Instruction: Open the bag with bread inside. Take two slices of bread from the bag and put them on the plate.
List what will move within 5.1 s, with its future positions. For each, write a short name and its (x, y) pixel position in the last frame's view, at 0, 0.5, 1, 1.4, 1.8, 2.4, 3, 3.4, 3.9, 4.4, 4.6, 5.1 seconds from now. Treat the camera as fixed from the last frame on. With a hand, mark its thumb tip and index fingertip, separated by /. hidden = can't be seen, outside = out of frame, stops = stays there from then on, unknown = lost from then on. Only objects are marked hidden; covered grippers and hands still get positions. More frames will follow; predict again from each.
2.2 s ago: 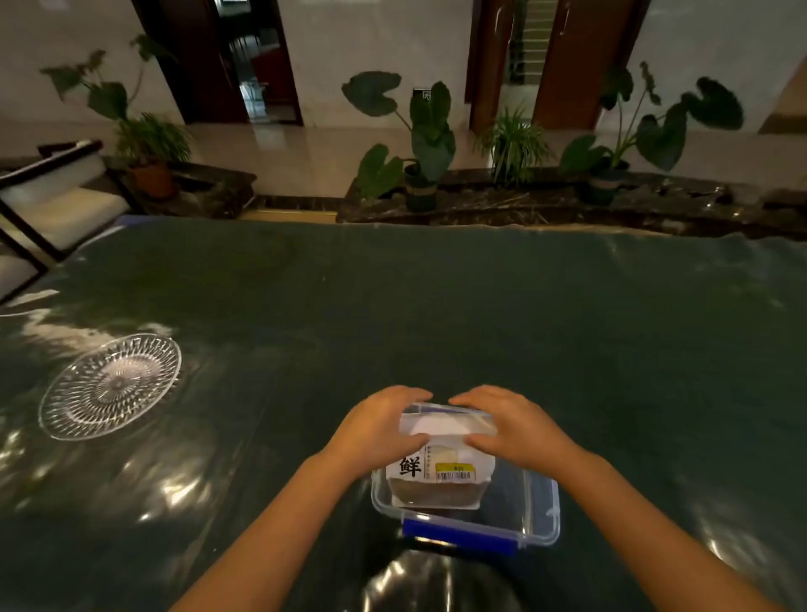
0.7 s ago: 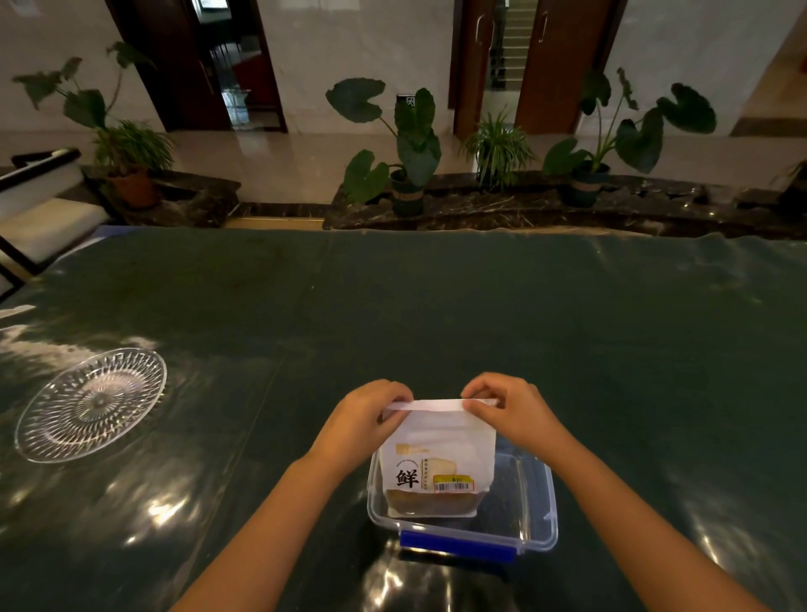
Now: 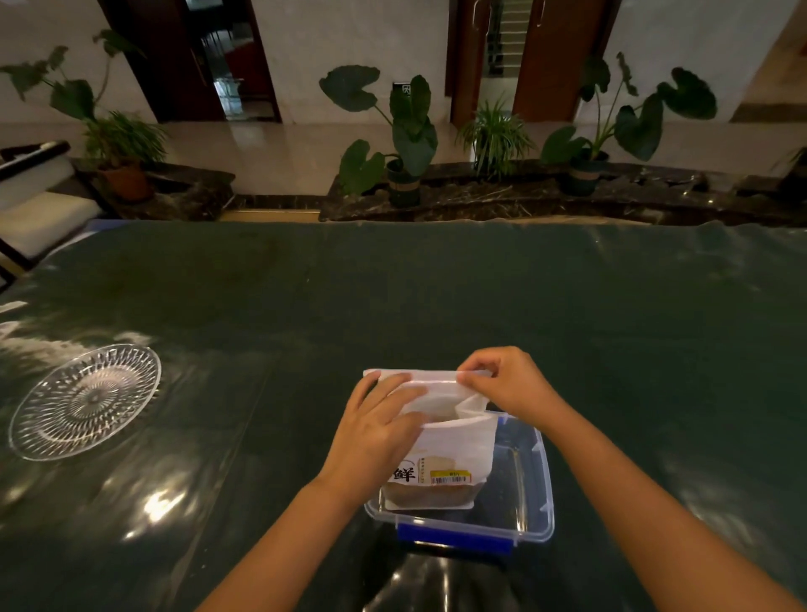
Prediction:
white paper bread bag: (438, 444) (443, 434) (440, 446) (442, 443) (439, 453) (452, 462) (452, 453) (443, 453) (442, 445) stops
pair of bread slices: hidden (437, 450) (437, 450) (437, 450) (437, 450) (428, 455) (426, 445) (426, 411) (394, 360) (344, 357) (310, 383) outside
left hand: (425, 439)/(428, 421) (417, 507)/(421, 490) (429, 408)/(410, 414) (386, 402)/(380, 393) (389, 434)/(392, 437) (395, 439)/(399, 438) (396, 429)/(397, 424) (390, 414)/(390, 400) (410, 368)/(421, 322) (386, 320)/(389, 290) (343, 332)/(344, 301) (45, 544)/(30, 484)
right hand: (459, 377)/(454, 379) (472, 343)/(470, 342) (455, 435)/(446, 423) (475, 449)/(462, 406) (441, 463)/(429, 433) (443, 465)/(441, 442) (426, 446)/(436, 437) (451, 395)/(447, 393) (455, 331)/(435, 318) (445, 328)/(463, 223) (425, 358)/(436, 285) (193, 468)/(191, 417)

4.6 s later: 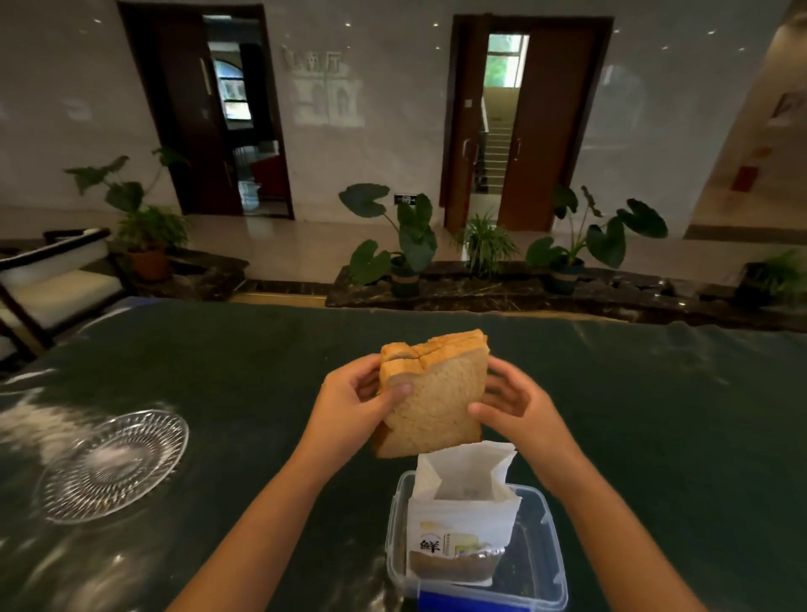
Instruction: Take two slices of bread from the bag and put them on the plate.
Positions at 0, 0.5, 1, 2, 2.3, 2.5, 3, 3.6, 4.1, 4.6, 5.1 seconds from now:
pair of bread slices: (432, 396) (233, 511) outside (116, 411) (145, 409) (149, 412) (148, 416) (143, 431) (150, 432) (136, 426) (141, 428)
left hand: (410, 386)/(414, 363) (196, 534)/(194, 483) outside (89, 427)/(101, 394) (117, 420)/(134, 395) (123, 421)/(141, 400) (128, 410)/(134, 404) (114, 431)/(122, 425) (120, 428)/(125, 425) (111, 414)/(116, 408) (107, 389)/(123, 372)
right hand: (465, 409)/(473, 356) (291, 489)/(295, 446) (16, 531)/(28, 487) (140, 418)/(159, 401) (160, 415)/(179, 403) (162, 414)/(179, 404) (161, 414)/(171, 409) (147, 436)/(158, 426) (157, 428)/(165, 422) (143, 416)/(165, 410) (138, 385)/(166, 362)

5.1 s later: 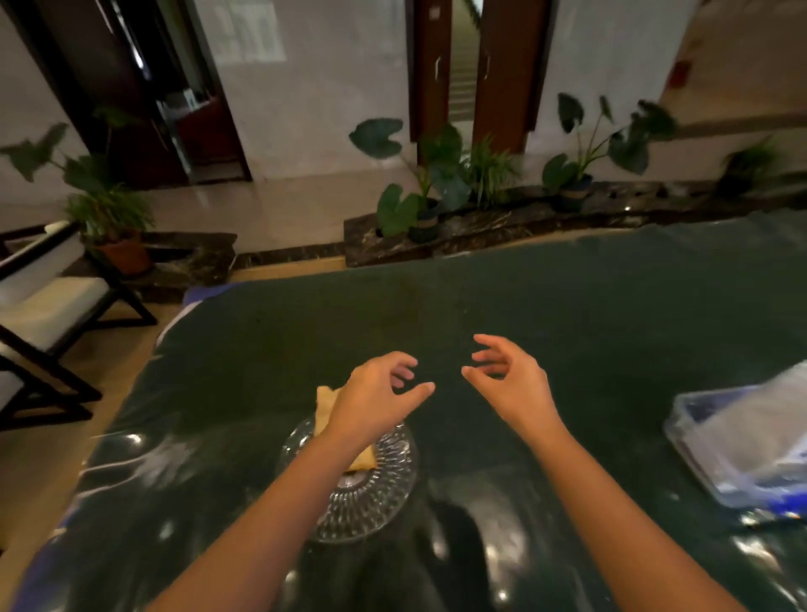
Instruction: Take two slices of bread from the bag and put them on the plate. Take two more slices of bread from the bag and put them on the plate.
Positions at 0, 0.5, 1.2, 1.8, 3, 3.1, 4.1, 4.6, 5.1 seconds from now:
white paper bread bag: (752, 432) (752, 432) (752, 432) (761, 424) (781, 429) (791, 429) outside outside outside
pair of bread slices: hidden hidden hidden hidden outside outside (789, 449) outside outside
left hand: (440, 383)/(426, 362) outside outside outside outside outside outside outside (801, 392)/(801, 384)
right hand: (470, 370)/(480, 338) outside outside outside outside outside (788, 467)/(748, 446) (791, 421)/(773, 417) outside

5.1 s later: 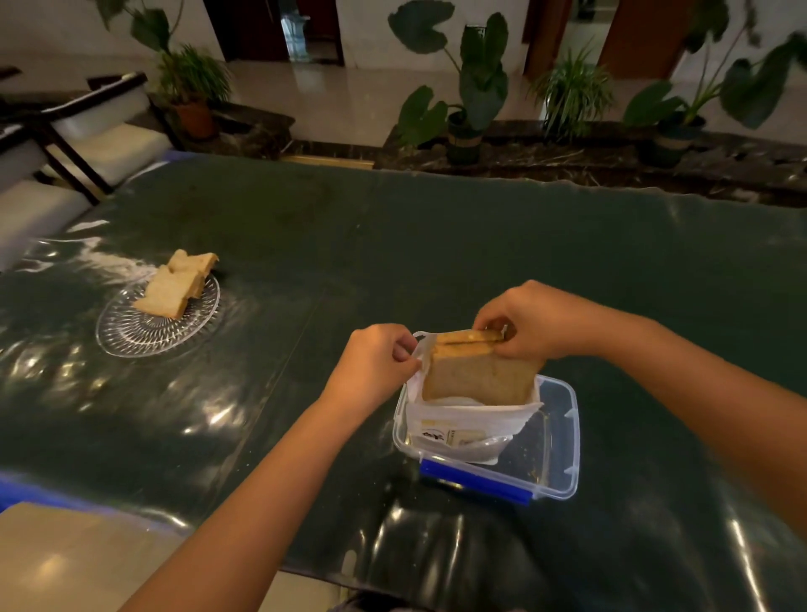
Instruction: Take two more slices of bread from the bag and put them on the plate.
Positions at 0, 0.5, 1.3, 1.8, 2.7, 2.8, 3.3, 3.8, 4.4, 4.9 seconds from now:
white paper bread bag: (469, 416) (466, 400) (466, 400) (466, 400) hidden hidden hidden hidden hidden hidden
pair of bread slices: (479, 370) (501, 322) (374, 235) (11, 320) (42, 320) (51, 310) (95, 290) (129, 298) (132, 305) (122, 312)
left hand: (419, 360)/(423, 353) (461, 335)/(467, 273) (333, 221)/(328, 189) (2, 293)/outside (25, 317)/(27, 292) (36, 308)/(39, 283) (91, 289)/(98, 274) (127, 298)/(139, 288) (129, 302)/(133, 301) (116, 316)/(126, 310)
right hand: (488, 350)/(472, 343) (508, 295)/(483, 282) (414, 241)/(409, 158) (103, 302)/(78, 261) (99, 309)/(101, 291) (106, 304)/(108, 286) (134, 294)/(138, 280) (160, 302)/(168, 293) (167, 308)/(176, 306) (153, 323)/(158, 317)

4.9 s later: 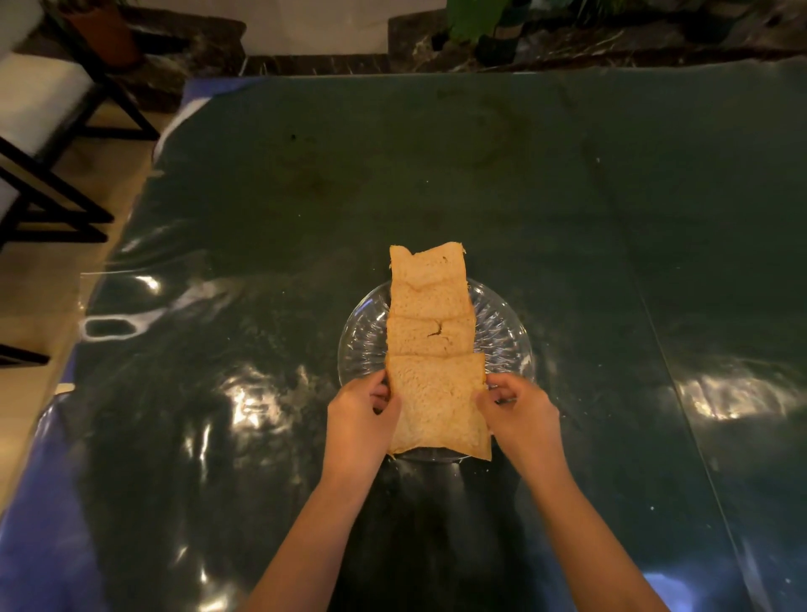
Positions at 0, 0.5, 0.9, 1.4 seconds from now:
left hand: (397, 393)/(403, 376) (389, 388)/(387, 365) (399, 366)/(408, 327) (412, 376)/(419, 334)
right hand: (479, 390)/(476, 376) (477, 393)/(476, 378) (467, 367)/(460, 330) (472, 371)/(470, 336)

